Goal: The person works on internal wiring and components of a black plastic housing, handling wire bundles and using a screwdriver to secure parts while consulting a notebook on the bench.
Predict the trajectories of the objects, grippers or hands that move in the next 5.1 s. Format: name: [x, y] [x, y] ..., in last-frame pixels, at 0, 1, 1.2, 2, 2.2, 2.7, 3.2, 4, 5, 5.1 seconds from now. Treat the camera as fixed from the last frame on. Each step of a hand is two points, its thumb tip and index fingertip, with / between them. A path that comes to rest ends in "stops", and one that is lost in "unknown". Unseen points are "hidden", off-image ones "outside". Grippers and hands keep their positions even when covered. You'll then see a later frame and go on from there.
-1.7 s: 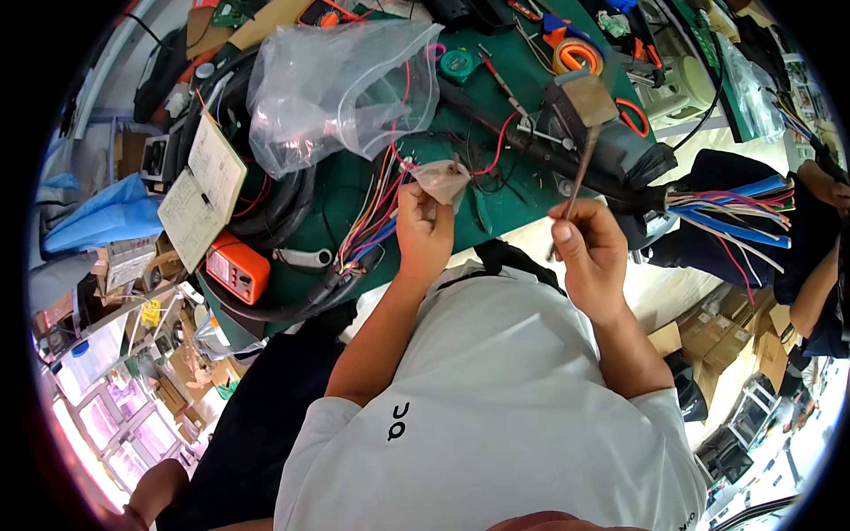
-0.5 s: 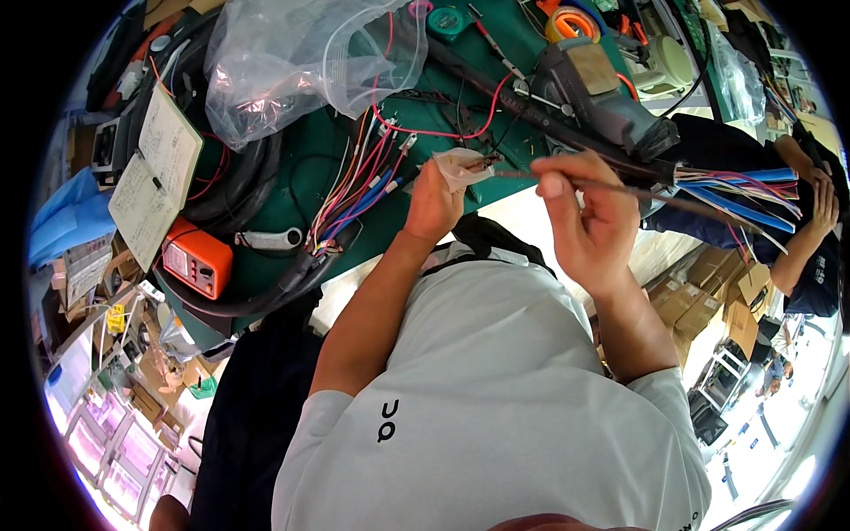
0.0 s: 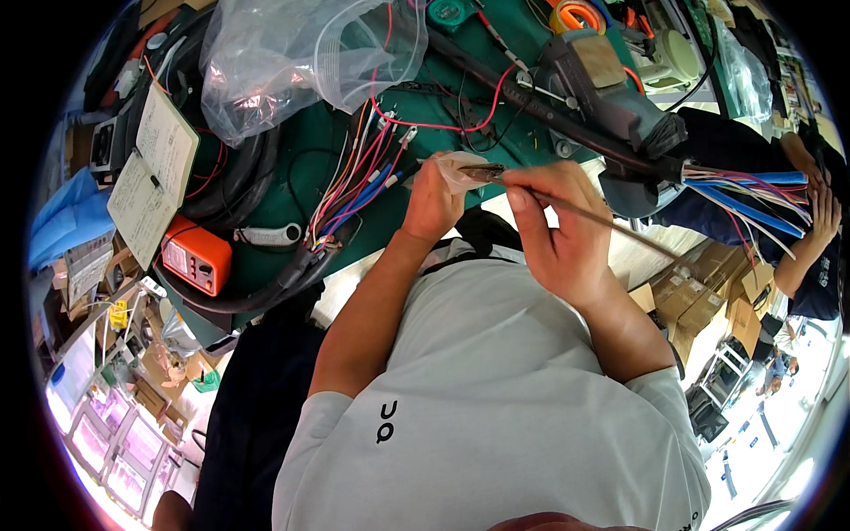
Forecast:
narrow clear plastic sleeve of needle files: [460, 171] [459, 178] [459, 178] [447, 179] [446, 180] [446, 182] [443, 183] [443, 184] [449, 179] [448, 178]
thin metal needle file: [571, 207] [524, 174] [521, 178] [479, 179] [470, 183] [469, 187] hidden hidden hidden hidden
right hand: [514, 193]/[512, 181] [516, 186]/[512, 159] [520, 191]/[515, 163] [486, 196]/[493, 176] [482, 196]/[489, 176] [486, 203]/[492, 170] [479, 200]/[481, 178] [475, 207]/[483, 190] [482, 189]/[487, 177] [481, 189]/[487, 177]

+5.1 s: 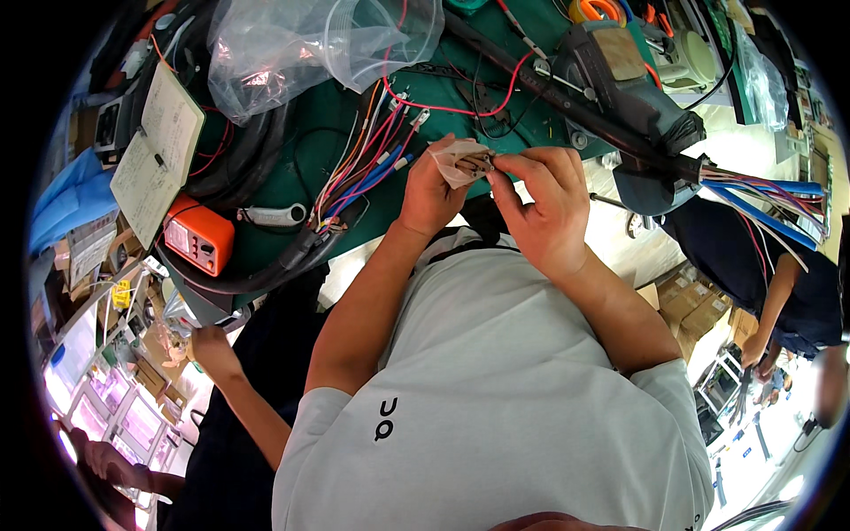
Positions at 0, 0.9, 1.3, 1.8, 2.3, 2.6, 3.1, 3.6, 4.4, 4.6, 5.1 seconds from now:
narrow clear plastic sleeve of needle files: [461, 162] [459, 158] [460, 160] [463, 159] [455, 120] [454, 100] [454, 100] [454, 100] [454, 100] [454, 100] [440, 92]
left hand: [479, 170]/[474, 148] [468, 171]/[477, 154] [470, 170]/[475, 155] [471, 177]/[480, 163] [464, 152]/[456, 125] [370, 157]/[352, 131] [162, 296]/[164, 265] [158, 315]/[168, 285] [363, 186]/[370, 200] [452, 118]/[420, 106] [461, 101]/[434, 94]
right hand: [495, 175]/[502, 162] [493, 177]/[491, 163] [495, 183]/[490, 166] [495, 174]/[500, 162] [473, 116]/[472, 100] [469, 41]/[475, 40] [458, 6]/outside [397, 12]/[394, 0] [553, 125]/[547, 120] [551, 161]/[544, 156] [566, 175]/[564, 169]

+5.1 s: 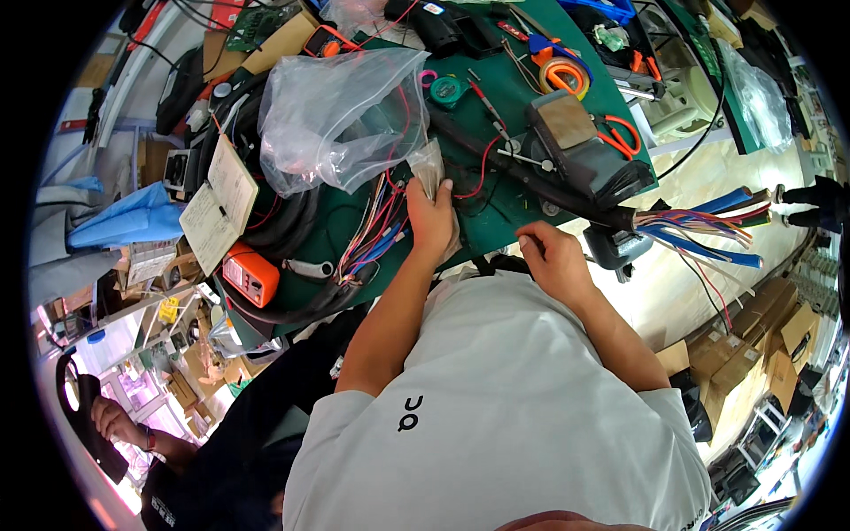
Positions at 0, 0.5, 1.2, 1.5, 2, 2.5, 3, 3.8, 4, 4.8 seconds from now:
narrow clear plastic sleeve of needle files: [430, 179] [442, 222] [427, 241] [427, 245] [427, 244] [429, 245] [437, 238] [430, 226] [428, 228] [421, 234]
left hand: [449, 184]/[429, 180] [452, 228]/[444, 209] [451, 240]/[449, 220] [450, 241]/[449, 223] [451, 241]/[450, 224] [448, 242]/[450, 225] [455, 240]/[459, 223] [451, 224]/[449, 218] [452, 226]/[450, 217] [438, 233]/[439, 216]
right hand: [524, 242]/[524, 237] [474, 224]/[471, 209] [444, 242]/[446, 223] [448, 242]/[451, 225] [447, 241]/[445, 226] [449, 243]/[446, 225] [458, 231]/[457, 223] [447, 213]/[447, 207] [445, 214]/[446, 209] [431, 225]/[432, 214]

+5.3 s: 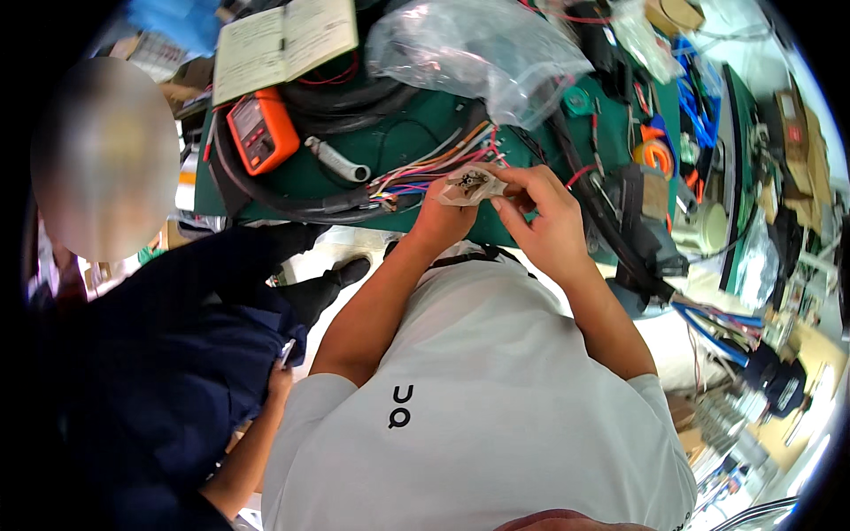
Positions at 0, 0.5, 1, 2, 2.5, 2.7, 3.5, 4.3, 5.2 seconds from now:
narrow clear plastic sleeve of needle files: [471, 187] [387, 177] [369, 179] [375, 186] [384, 179] [384, 181] [377, 188] [371, 195] [408, 202]
left hand: [480, 192]/[495, 176] [410, 174]/[418, 155] [397, 173]/[402, 156] [403, 179]/[411, 164] [373, 174]/[419, 158] [366, 183]/[417, 164] [332, 217]/[344, 211] [323, 197]/[352, 205] [378, 192]/[400, 204]
right hand: [496, 203]/[499, 175] [407, 185]/[391, 155] [383, 184]/[363, 159] [395, 187]/[380, 166] [367, 236]/[314, 201] [367, 238]/[312, 204] [379, 226]/[349, 200] [399, 200]/[392, 174] [434, 190]/[423, 182]

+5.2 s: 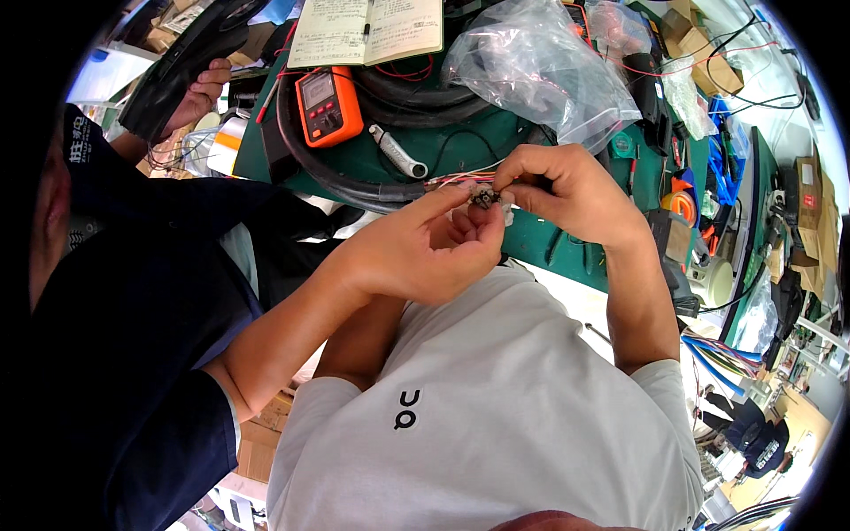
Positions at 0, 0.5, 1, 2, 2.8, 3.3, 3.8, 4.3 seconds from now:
narrow clear plastic sleeve of needle files: [489, 202] [487, 197] [466, 199] hidden [471, 186] [476, 185] [447, 186] [479, 192]
thin metal needle file: [498, 194] [503, 182] [504, 161] hidden [483, 149] [489, 157] [480, 151] [473, 146]
left hand: [462, 188]/[482, 202] [470, 185]/[491, 199] [483, 183]/[486, 203] [478, 158]/[477, 166] [467, 167]/[487, 185] [481, 174]/[484, 185] [482, 166]/[483, 186] [477, 196]/[494, 179]
right hand: [511, 197]/[505, 188] [509, 172]/[511, 161] [523, 164]/[509, 148] [501, 184]/[502, 170] [508, 196]/[505, 178] [513, 183]/[512, 167] [500, 179]/[502, 169] [506, 173]/[509, 163]

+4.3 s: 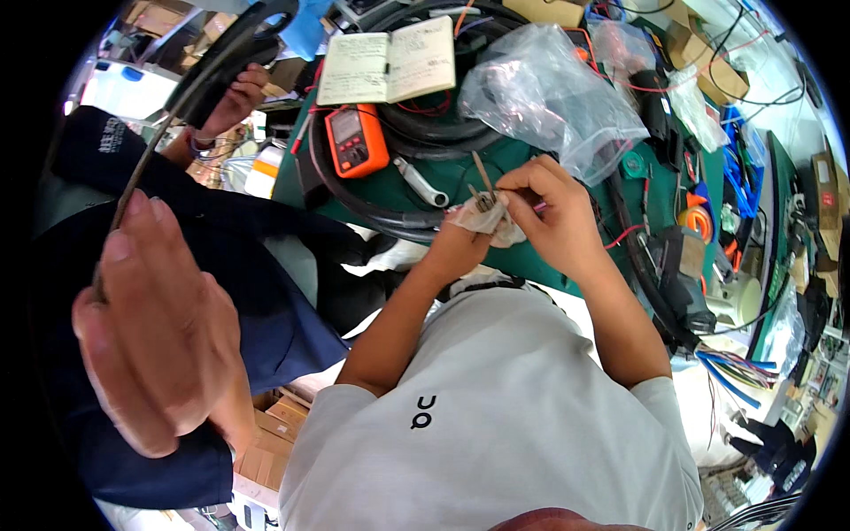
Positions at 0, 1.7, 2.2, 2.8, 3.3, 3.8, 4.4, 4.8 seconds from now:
narrow clear plastic sleeve of needle files: [486, 216] [479, 214] [513, 223] [522, 233] [508, 231] [495, 229] hidden hidden
thin metal needle file: [483, 175] [512, 154] [506, 166] hidden hidden hidden hidden hidden
left hand: [488, 222]/[503, 205] [422, 207]/[445, 193] [471, 204]/[492, 203] [499, 257]/[509, 246] [509, 258]/[511, 255] [507, 255]/[519, 242] [523, 236]/[518, 237] [522, 226]/[520, 227]
right hand: [506, 198]/[507, 188] [488, 195]/[482, 199] [544, 194]/[554, 154] [503, 248]/[497, 194] [515, 223]/[508, 209] [510, 229]/[511, 218] [568, 223]/[566, 211] [573, 233]/[571, 227]

